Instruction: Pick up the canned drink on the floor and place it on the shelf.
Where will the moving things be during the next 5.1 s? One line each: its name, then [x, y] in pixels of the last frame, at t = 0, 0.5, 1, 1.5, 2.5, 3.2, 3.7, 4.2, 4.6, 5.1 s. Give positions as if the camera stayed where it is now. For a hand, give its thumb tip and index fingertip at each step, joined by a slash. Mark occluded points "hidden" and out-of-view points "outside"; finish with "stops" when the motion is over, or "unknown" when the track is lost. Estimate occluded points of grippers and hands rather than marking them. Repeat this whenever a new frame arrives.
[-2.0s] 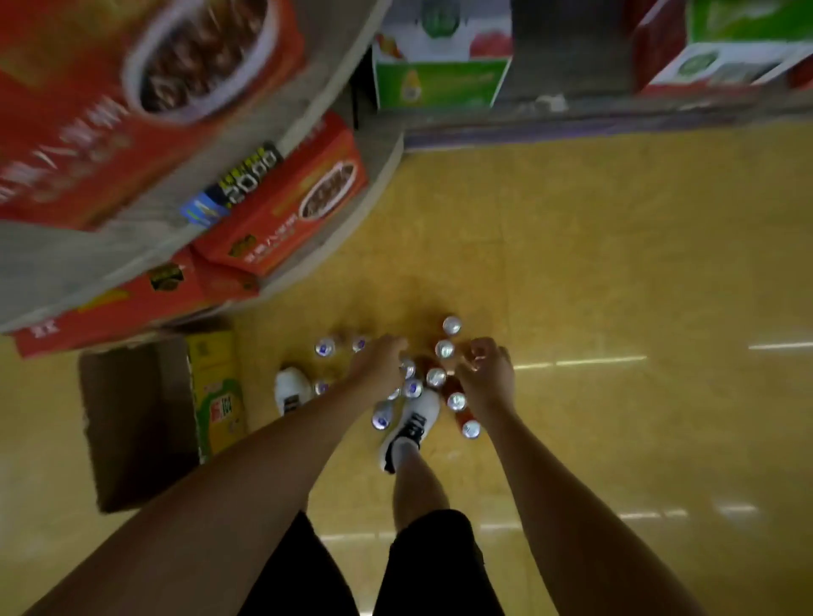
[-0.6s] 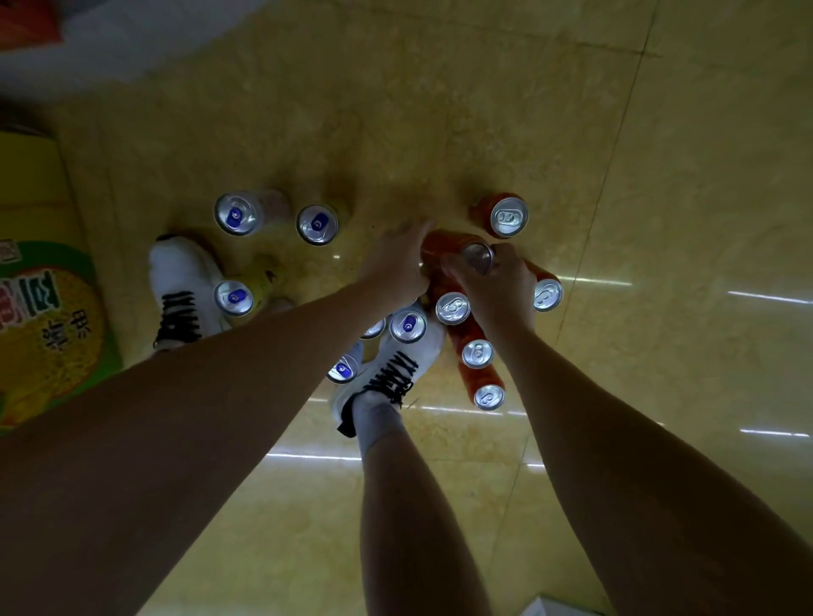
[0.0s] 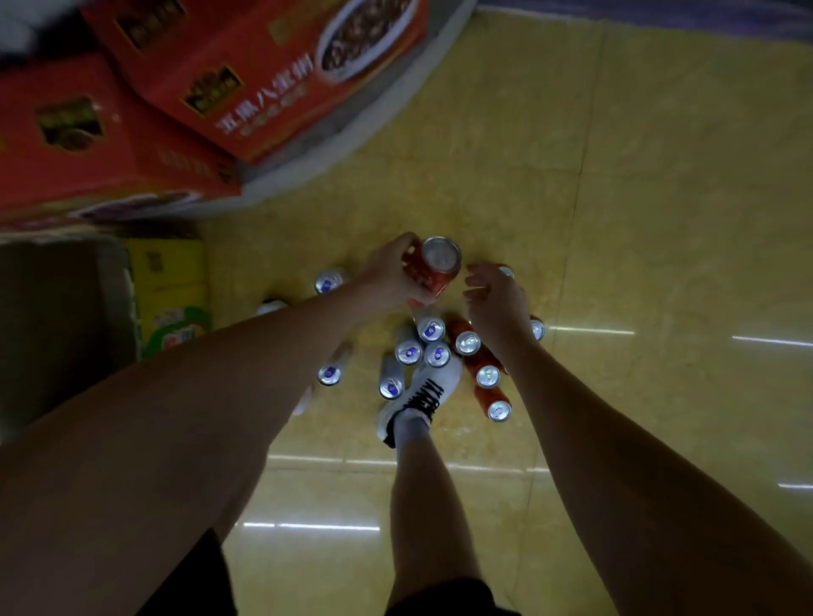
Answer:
red drink can: [432, 263] outside hidden hidden hidden hidden hidden hidden hidden hidden
right hand: [478, 297]/[469, 276] [350, 154]/[489, 41] unknown

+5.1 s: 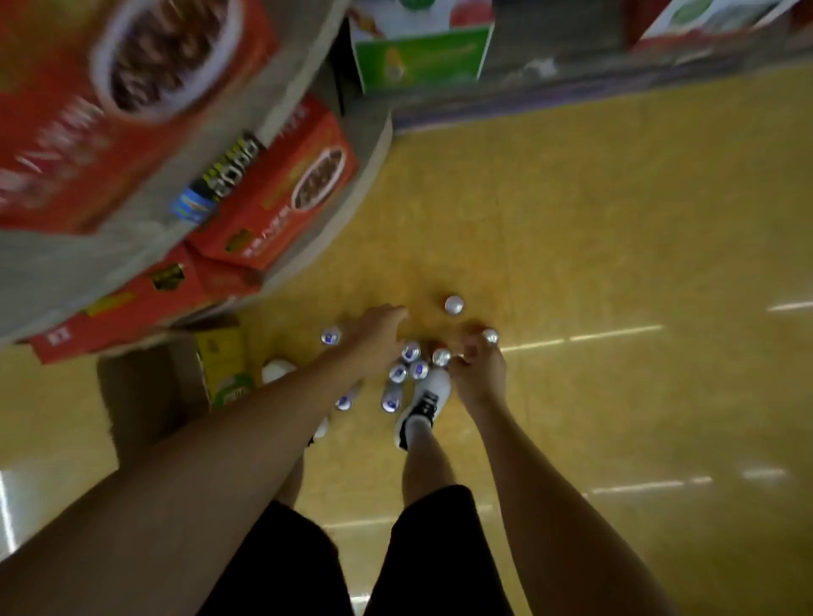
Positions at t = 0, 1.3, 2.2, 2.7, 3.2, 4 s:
red drink can: [440, 356] [438, 348] [406, 320] [94, 61] hidden hidden
left hand: [400, 338]/[403, 313] [417, 349]/[417, 341] [407, 344]/[402, 309] unknown
right hand: [454, 360]/[457, 354] [436, 353]/[437, 339] [406, 304]/[414, 305] [135, 214]/[162, 101] unknown

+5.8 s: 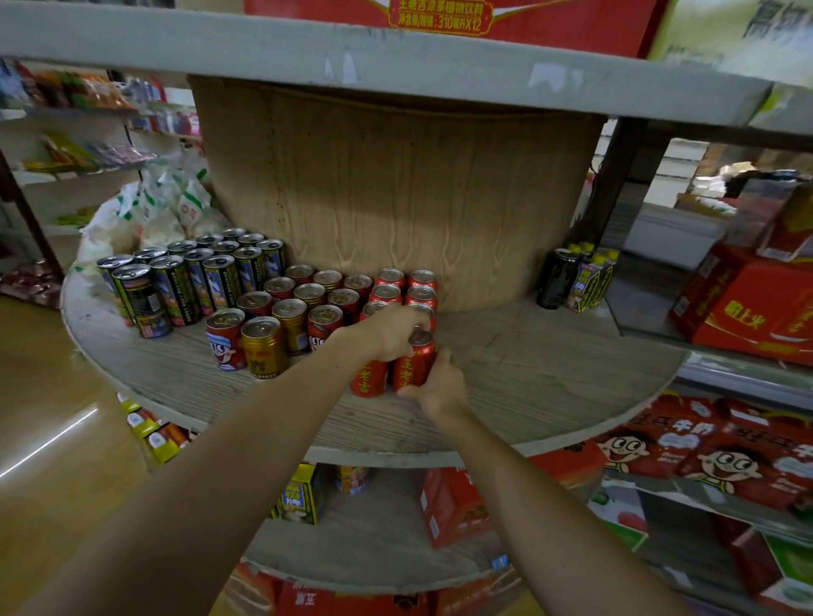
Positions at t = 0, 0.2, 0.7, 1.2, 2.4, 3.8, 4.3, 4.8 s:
red drink can: outside outside outside outside outside outside [659, 538] [678, 399]
left hand: [412, 351]/[425, 328] [418, 354]/[428, 340] [584, 433]/[582, 429] [641, 605]/[637, 615] outside outside [659, 564]/[636, 526] [696, 383]/[666, 371]
right hand: [397, 392]/[429, 356] [421, 399]/[453, 367] [598, 460]/[609, 458] outside outside outside [671, 597]/[657, 549] [682, 444]/[672, 402]

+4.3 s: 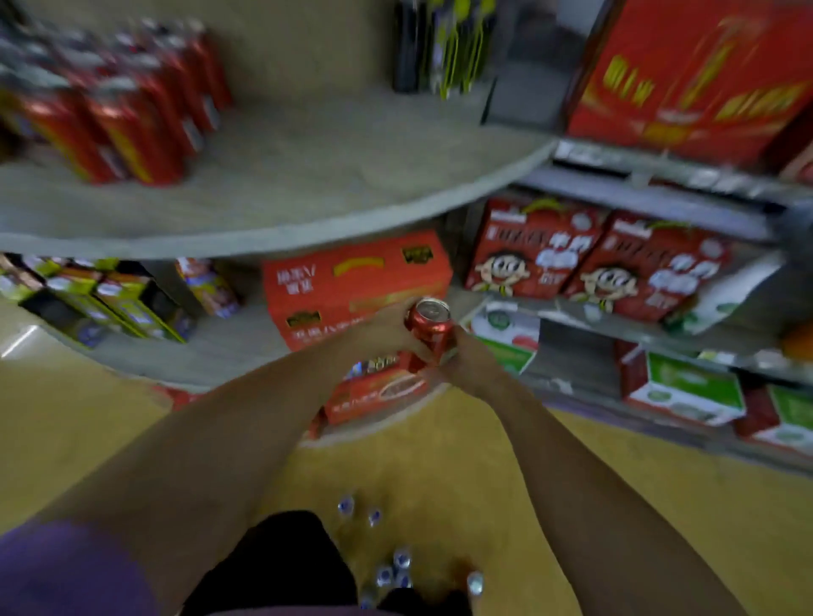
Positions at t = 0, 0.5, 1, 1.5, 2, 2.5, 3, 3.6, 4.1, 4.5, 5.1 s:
red drink can: [431, 329] [367, 143] [256, 95] [219, 65] [228, 84] [234, 76] [236, 68] [237, 61] stops
left hand: [421, 349]/[417, 321] [368, 109]/[368, 110] [256, 53]/[254, 53] outside/[224, 8] [238, 50]/[234, 46] [201, 34]/[224, 40] [198, 41]/[234, 47] [378, 112]/[396, 113] [515, 366]/[517, 370] [478, 517]/[480, 510] [452, 594]/[455, 590]
right hand: [423, 375]/[433, 339] [342, 192]/[380, 155] [247, 147]/[281, 111] [208, 100]/[243, 54] [216, 116]/[251, 88] [233, 111]/[266, 87] [250, 88]/[256, 88] [425, 160]/[410, 156] [541, 411]/[562, 404] [509, 555]/[518, 549] [465, 611]/[477, 610]

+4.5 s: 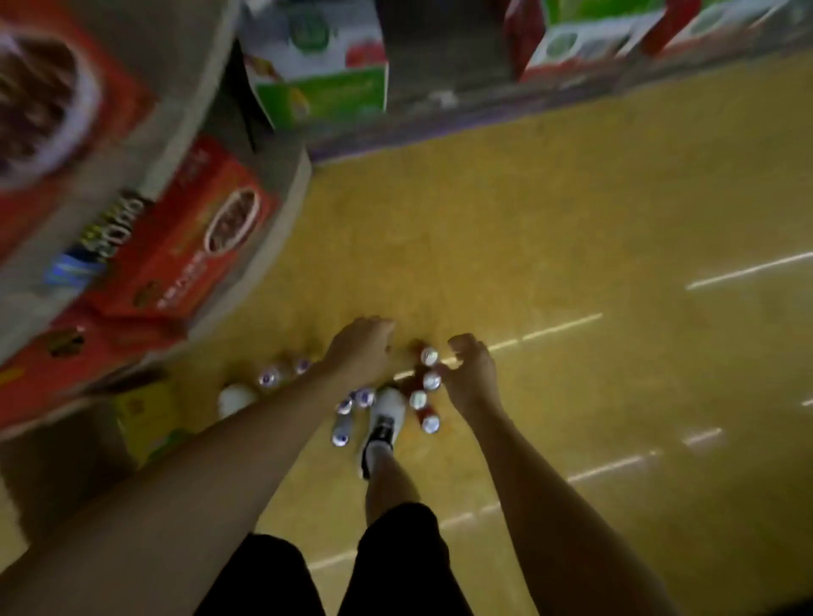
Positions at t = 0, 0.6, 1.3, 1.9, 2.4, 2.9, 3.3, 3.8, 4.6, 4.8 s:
red drink can: [431, 378] [431, 378] [430, 373] [380, 367] [91, 255] hidden hidden hidden hidden hidden
left hand: [387, 347]/[388, 333] [410, 385]/[412, 378] [409, 384]/[411, 373] [381, 387]/[382, 357] unknown
right hand: [439, 366]/[447, 350] [428, 387]/[438, 378] [421, 379]/[439, 370] [389, 387]/[394, 355] [147, 345]/[137, 248] unknown

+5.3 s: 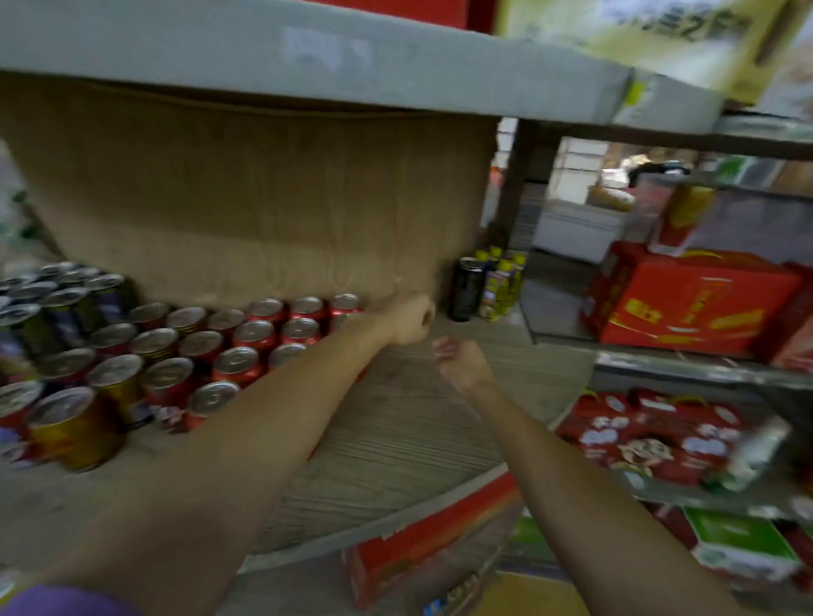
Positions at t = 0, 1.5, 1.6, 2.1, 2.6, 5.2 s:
red drink can: outside outside outside outside outside [343, 384]
left hand: [422, 326]/[424, 331] outside outside outside outside [346, 368]/[345, 349]
right hand: [437, 365]/[433, 348] outside outside outside outside [336, 412]/[345, 377]

